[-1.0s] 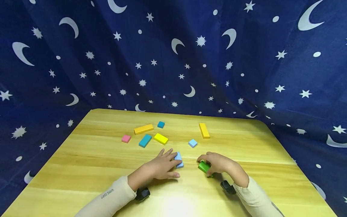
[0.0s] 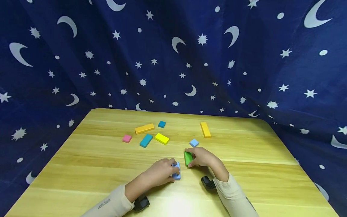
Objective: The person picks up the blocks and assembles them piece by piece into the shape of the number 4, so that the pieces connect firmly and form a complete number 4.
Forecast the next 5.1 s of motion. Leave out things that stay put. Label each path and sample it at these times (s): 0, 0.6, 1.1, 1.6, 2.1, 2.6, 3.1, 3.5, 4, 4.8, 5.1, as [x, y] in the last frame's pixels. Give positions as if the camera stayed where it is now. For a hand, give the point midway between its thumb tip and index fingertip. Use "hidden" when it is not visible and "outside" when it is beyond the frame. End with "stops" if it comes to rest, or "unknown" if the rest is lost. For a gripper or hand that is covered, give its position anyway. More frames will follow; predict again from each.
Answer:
light blue rectangular block: [177, 171] [178, 171] [180, 173] [180, 173] [179, 173] [175, 179] [173, 182] stops
green rectangular block: [188, 159] [183, 155] [181, 156] [180, 156] [179, 157] [173, 162] [172, 165] stops
left hand: [181, 181] [182, 181] [184, 183] [183, 182] [183, 183] [178, 190] stops
right hand: [190, 160] [186, 152] [183, 155] [182, 156] [182, 157] [175, 162] [174, 165] [175, 163] [176, 162] [180, 153] [185, 146]

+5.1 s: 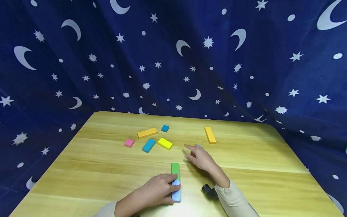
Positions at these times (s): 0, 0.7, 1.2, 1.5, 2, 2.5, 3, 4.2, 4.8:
small light blue square block: [198, 146] [198, 149] [193, 151] [186, 154] [179, 156] [175, 159] stops
left hand: [182, 199] [183, 200] [183, 199] [183, 199] [183, 197] [181, 198] [182, 197] [182, 189] [182, 190]
right hand: [189, 152] [199, 148] [195, 153] [188, 155] [181, 155] [178, 158] [178, 160] [169, 144] [176, 147]

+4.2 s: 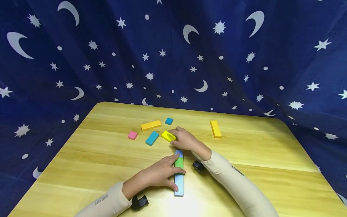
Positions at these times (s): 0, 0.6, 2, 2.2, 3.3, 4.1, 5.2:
yellow rectangular block: [169, 136] [175, 137] [190, 156] [190, 155] [190, 155] hidden [190, 155]
right hand: [173, 138] [180, 141] [196, 159] stops

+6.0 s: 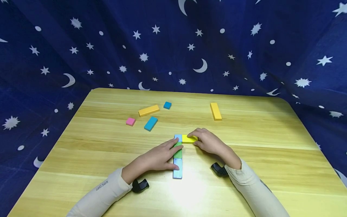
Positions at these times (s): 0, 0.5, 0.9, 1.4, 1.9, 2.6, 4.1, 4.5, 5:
long orange block: [216, 111] [216, 111] [216, 111] [216, 111] [216, 111] [216, 111] [200, 115] [188, 117] [180, 121]
right hand: [195, 141] [194, 141] [195, 141] [194, 141] [194, 140] [194, 141] [203, 114] [190, 117] [182, 122]

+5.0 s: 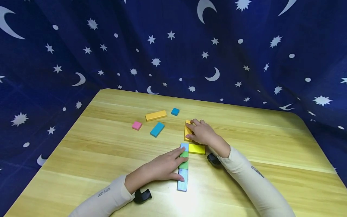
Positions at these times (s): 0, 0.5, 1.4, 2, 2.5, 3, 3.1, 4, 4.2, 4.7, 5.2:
right hand: [190, 131] [186, 133] [186, 134] [187, 137] [191, 143] [190, 155] stops

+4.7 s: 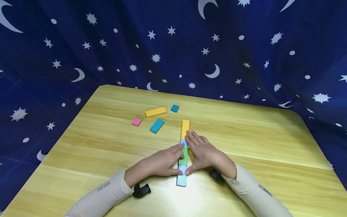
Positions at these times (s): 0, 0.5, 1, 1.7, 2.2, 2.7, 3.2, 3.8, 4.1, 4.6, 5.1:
small pink square block: [137, 122] [137, 122] [137, 122] [137, 122] [137, 122] [142, 125] [148, 129] [171, 142] [171, 142] [174, 141] [176, 142]
left hand: [186, 169] [185, 168] [185, 167] [184, 159] [169, 133] [143, 125] [155, 129] [178, 142] [176, 143] [178, 143] [179, 143]

